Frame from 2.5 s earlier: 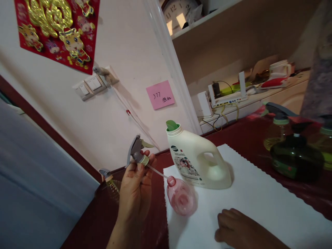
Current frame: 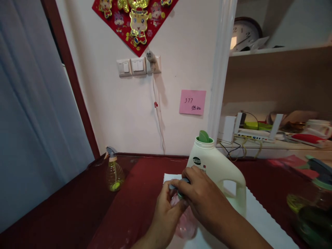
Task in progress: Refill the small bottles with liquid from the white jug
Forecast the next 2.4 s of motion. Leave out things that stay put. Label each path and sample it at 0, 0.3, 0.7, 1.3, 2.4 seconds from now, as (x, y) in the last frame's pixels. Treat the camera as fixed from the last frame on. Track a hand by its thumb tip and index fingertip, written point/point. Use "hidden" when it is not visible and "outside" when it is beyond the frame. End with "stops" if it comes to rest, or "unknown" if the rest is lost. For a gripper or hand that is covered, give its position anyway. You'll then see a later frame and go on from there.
left hand: (190, 197)/(183, 186) (194, 199)/(182, 186) (187, 196)/(190, 189) stops

